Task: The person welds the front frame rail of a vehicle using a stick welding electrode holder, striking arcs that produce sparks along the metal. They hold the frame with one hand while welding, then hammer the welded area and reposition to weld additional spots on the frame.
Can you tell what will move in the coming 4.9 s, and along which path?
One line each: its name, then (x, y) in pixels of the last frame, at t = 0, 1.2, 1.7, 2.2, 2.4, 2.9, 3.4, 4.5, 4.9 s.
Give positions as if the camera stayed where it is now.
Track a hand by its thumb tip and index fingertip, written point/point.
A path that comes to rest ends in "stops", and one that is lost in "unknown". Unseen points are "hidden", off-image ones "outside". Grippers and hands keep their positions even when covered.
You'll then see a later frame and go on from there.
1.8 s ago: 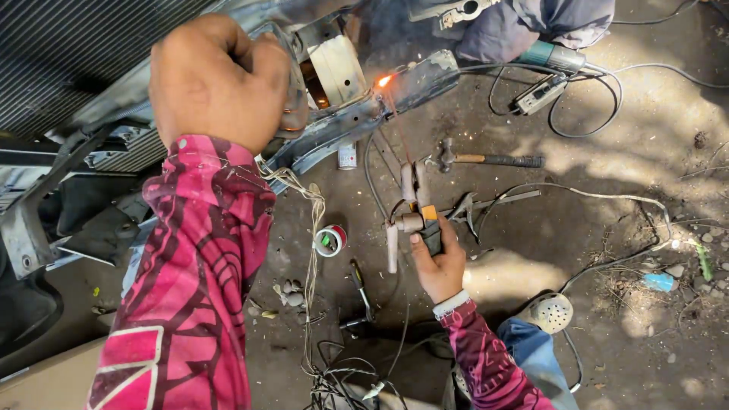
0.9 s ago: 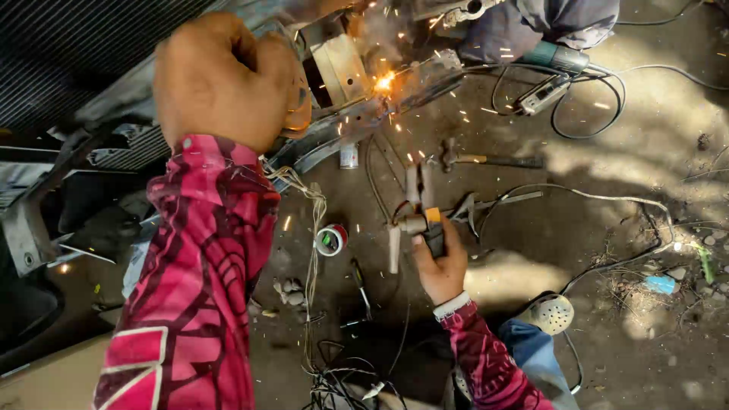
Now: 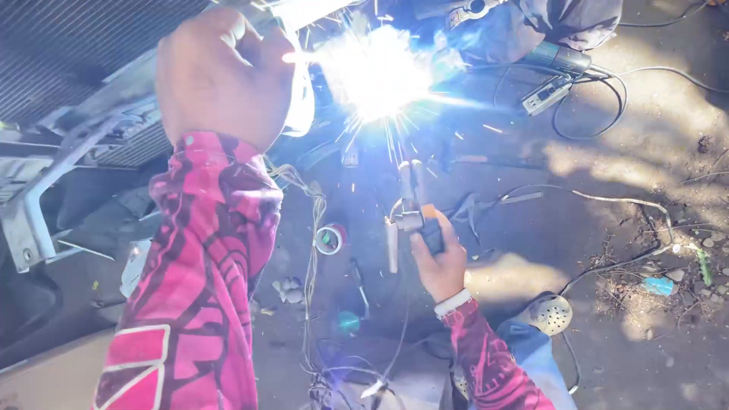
electrode holder with welding rod: (423, 215) (638, 239) (689, 175) (661, 130) (648, 116) (552, 154) (501, 202) (495, 238) (492, 234)
ball-peen hammer with black grip: (485, 161) (485, 161) (485, 161) (485, 161) (485, 161) (485, 161) (485, 161) (454, 81) (440, 83)
left hand: (275, 43)/(249, 64) (250, 51)/(247, 51) (237, 76)/(233, 107) unknown
right hand: (416, 236)/(434, 210) (654, 270)/(648, 255) (709, 209)/(702, 195) (698, 153)/(687, 144) (675, 135)/(664, 127) (588, 137)/(566, 132) (523, 155)/(514, 137) (475, 96)/(472, 104) (466, 103)/(462, 102)

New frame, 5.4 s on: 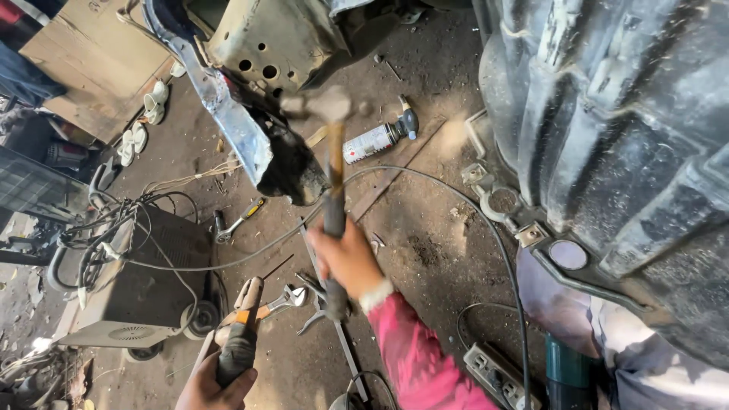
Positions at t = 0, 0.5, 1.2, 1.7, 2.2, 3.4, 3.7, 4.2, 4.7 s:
electrode holder with welding rod: (241, 326) (239, 322) (234, 316) (245, 308) (244, 305) (239, 307) (241, 308) (247, 303) (240, 295)
ball-peen hammer with black grip: (336, 188) (360, 195) (398, 157) (390, 164) (394, 161) (462, 160) (375, 178) (353, 179) (355, 170)
left hand: (253, 369)/(240, 358) (253, 364)/(239, 355) (247, 361)/(236, 358) (256, 353)/(248, 344) (258, 345)/(250, 343) (253, 346)/(246, 346) (255, 341)/(251, 339) (263, 336)/(256, 335) (255, 341)/(249, 341)
right hand: (322, 227)/(329, 224) (336, 220)/(347, 220) (369, 216)/(378, 213) (362, 227)/(370, 227) (364, 225)/(373, 225) (395, 201)/(403, 202) (358, 219)/(366, 216) (338, 224)/(347, 225) (340, 229)/(349, 228)

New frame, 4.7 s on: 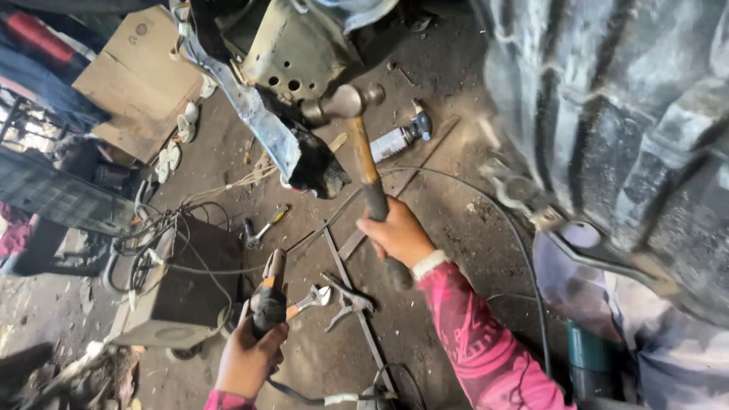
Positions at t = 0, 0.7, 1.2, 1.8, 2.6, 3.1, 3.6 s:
electrode holder with welding rod: (270, 293) (269, 287) (268, 286) (290, 312) (325, 260) (303, 261) (295, 265)
ball-peen hammer with black grip: (368, 173) (445, 156) (422, 181) (424, 273) (455, 281) stops
left hand: (284, 333)/(279, 335) (285, 326)/(279, 327) (293, 319)/(285, 322) (309, 343)/(283, 330) (330, 303)/(317, 272) (320, 322)/(304, 285) (242, 303)/(248, 270)
right hand: (357, 228)/(365, 227) (402, 206)/(408, 208) (397, 217)/(404, 221) (401, 286)/(404, 291) (368, 293)/(379, 293) (286, 287)/(305, 277) (290, 292)/(308, 281)

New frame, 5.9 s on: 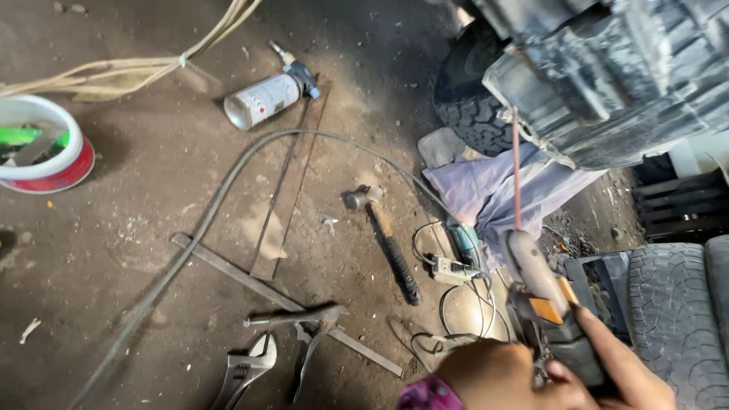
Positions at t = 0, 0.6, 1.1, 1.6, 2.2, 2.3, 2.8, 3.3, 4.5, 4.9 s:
electrode holder with welding rod: (550, 307) (522, 267) (531, 263) (535, 259) (542, 271) (533, 270) (535, 260) (539, 258) stops
left hand: (563, 384)/(534, 379) (555, 323)/(537, 318) (564, 315)/(550, 309) (569, 312)/(557, 304) (584, 326)/(553, 331) (577, 322)/(550, 326) (576, 311)/(551, 314) (582, 309)/(558, 310) (584, 312)/(558, 312) (584, 310)/(562, 307)
right hand: (563, 366)/(584, 313) (530, 330)/(558, 281) (541, 323)/(566, 273) (543, 321)/(572, 270) (558, 327)/(578, 280) (557, 324)/(573, 278) (554, 316)/(572, 268) (558, 314)/(580, 268) stops

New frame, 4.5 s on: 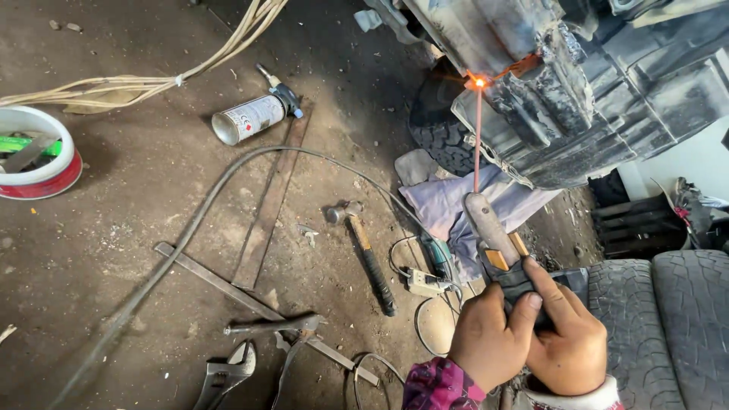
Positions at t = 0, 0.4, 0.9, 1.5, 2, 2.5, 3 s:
left hand: (536, 299)/(516, 303) (536, 297)/(519, 298) (535, 296)/(518, 296) (528, 298)/(514, 286) (518, 290)/(507, 282) (520, 284)/(509, 277) (522, 284)/(508, 278)
right hand: (521, 301)/(533, 262) (520, 301)/(533, 261) (521, 305)/(534, 260) (516, 305)/(536, 258) (507, 298)/(523, 253) (509, 293)/(526, 246) (510, 292)/(528, 246)

